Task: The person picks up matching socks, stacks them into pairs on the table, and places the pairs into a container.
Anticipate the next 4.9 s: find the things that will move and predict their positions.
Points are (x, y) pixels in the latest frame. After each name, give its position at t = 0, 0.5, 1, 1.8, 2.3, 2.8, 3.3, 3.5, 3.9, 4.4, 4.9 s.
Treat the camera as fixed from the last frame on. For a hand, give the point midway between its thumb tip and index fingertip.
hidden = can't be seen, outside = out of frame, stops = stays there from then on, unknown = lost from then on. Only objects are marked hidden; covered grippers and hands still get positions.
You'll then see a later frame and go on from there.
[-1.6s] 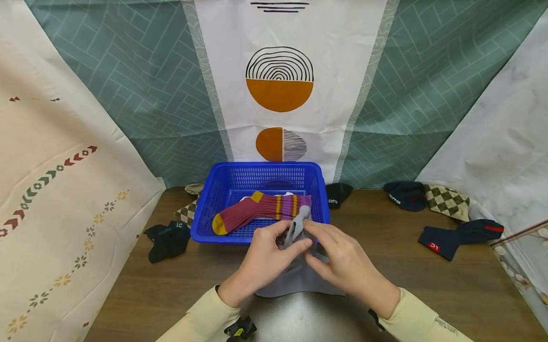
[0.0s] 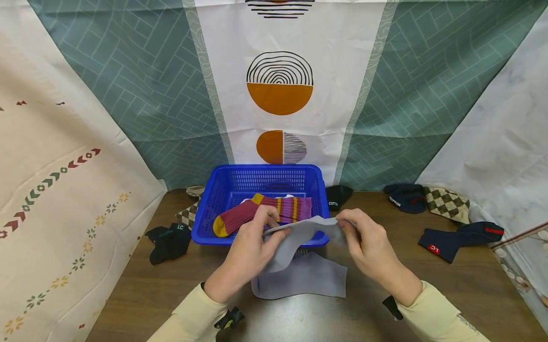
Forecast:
gray sock: (302, 231) (305, 229) (303, 223) (302, 235) (304, 263) (301, 274) stops
left hand: (281, 227) (265, 230) (275, 227) (271, 237) (273, 262) (270, 272) (264, 271) stops
right hand: (337, 221) (340, 227) (329, 230) (331, 237) (330, 260) (322, 271) stops

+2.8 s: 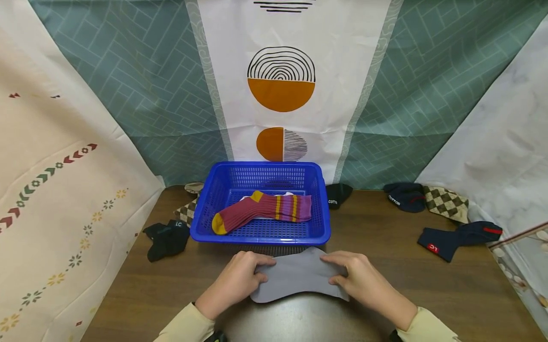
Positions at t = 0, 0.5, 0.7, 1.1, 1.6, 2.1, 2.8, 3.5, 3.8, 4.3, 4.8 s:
left hand: (270, 271) (263, 270) (262, 271) (264, 273) (262, 274) (263, 271) (272, 280) (271, 283) (272, 269) (263, 267) (263, 272)
right hand: (322, 270) (320, 268) (320, 267) (321, 268) (319, 270) (322, 266) (321, 280) (323, 279) (330, 261) (331, 265) (328, 270)

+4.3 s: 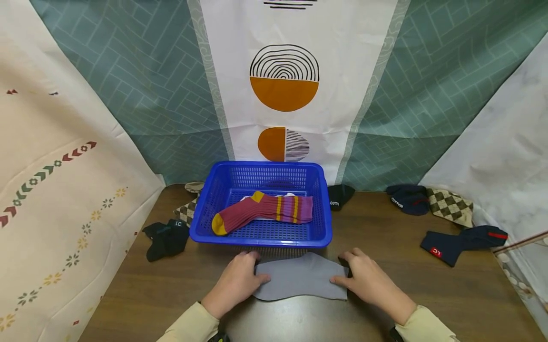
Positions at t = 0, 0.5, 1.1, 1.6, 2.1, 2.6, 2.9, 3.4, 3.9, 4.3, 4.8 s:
gray sock: (301, 276) (300, 276) (299, 279) (298, 276) (298, 268) (295, 253) (291, 239) (273, 203) (264, 199) (263, 203) (263, 205)
left hand: (263, 269) (263, 274) (263, 279) (263, 280) (261, 265) (253, 245) (255, 240) (240, 209) (234, 201) (234, 206) (234, 210)
right hand: (332, 268) (329, 273) (332, 281) (329, 273) (335, 267) (335, 258) (327, 244) (303, 210) (288, 203) stops

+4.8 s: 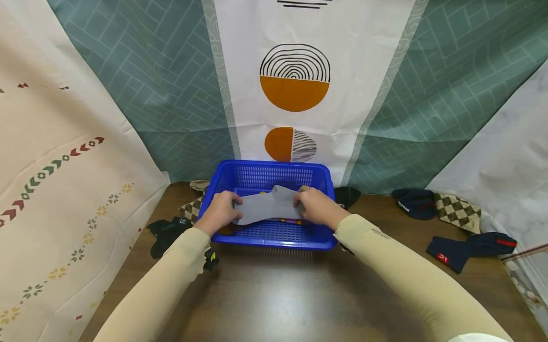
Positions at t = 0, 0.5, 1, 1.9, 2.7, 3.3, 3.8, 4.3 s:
black sock with white lettering: (347, 197) (347, 197) (347, 197) (347, 197) (347, 197) (342, 205) (349, 201) (345, 243)
left hand: (239, 209) (240, 209) (241, 214) (282, 229) (290, 270) (287, 274) stops
right hand: (296, 207) (295, 204) (297, 211) (318, 218) (340, 255) (331, 203) (327, 214) (341, 240)

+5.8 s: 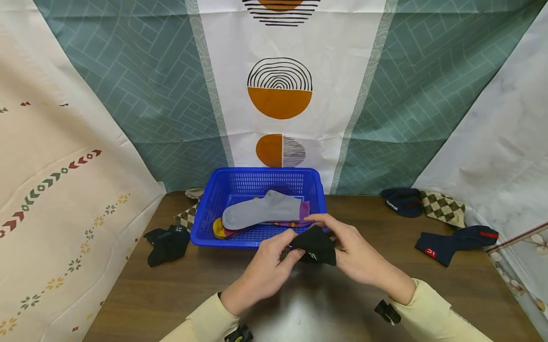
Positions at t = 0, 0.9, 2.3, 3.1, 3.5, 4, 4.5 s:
black sock with white lettering: (314, 245) (313, 247) (304, 261) (301, 272) (298, 280) (299, 267) (298, 283)
left hand: (301, 251) (307, 245) (265, 259) (258, 276) (257, 285) (259, 276) (259, 298)
right hand: (306, 234) (310, 231) (343, 250) (341, 267) (340, 283) (339, 269) (340, 291)

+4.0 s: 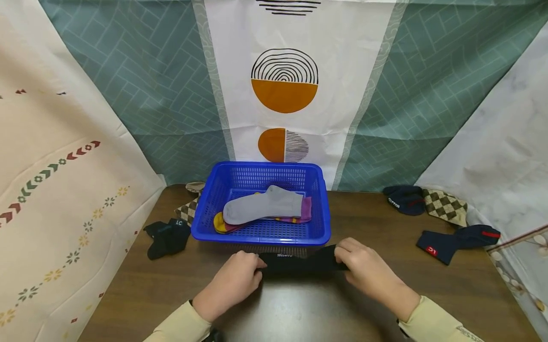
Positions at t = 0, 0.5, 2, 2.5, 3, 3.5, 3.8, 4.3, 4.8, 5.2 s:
black sock with white lettering: (301, 264) (299, 280) stops
black sock with white lettering: (168, 237) (168, 237) (168, 237) (168, 237) (168, 237) (168, 237) (168, 237) (167, 231) (171, 243) (189, 233)
left hand: (260, 272) (260, 294) (259, 270) (264, 284) (275, 274) (210, 209) (183, 207) (185, 230) (185, 245) (181, 237)
right hand: (342, 266) (342, 288) (323, 264) (328, 287) (331, 272) (351, 246) (349, 247) (345, 251) (341, 254) (341, 255)

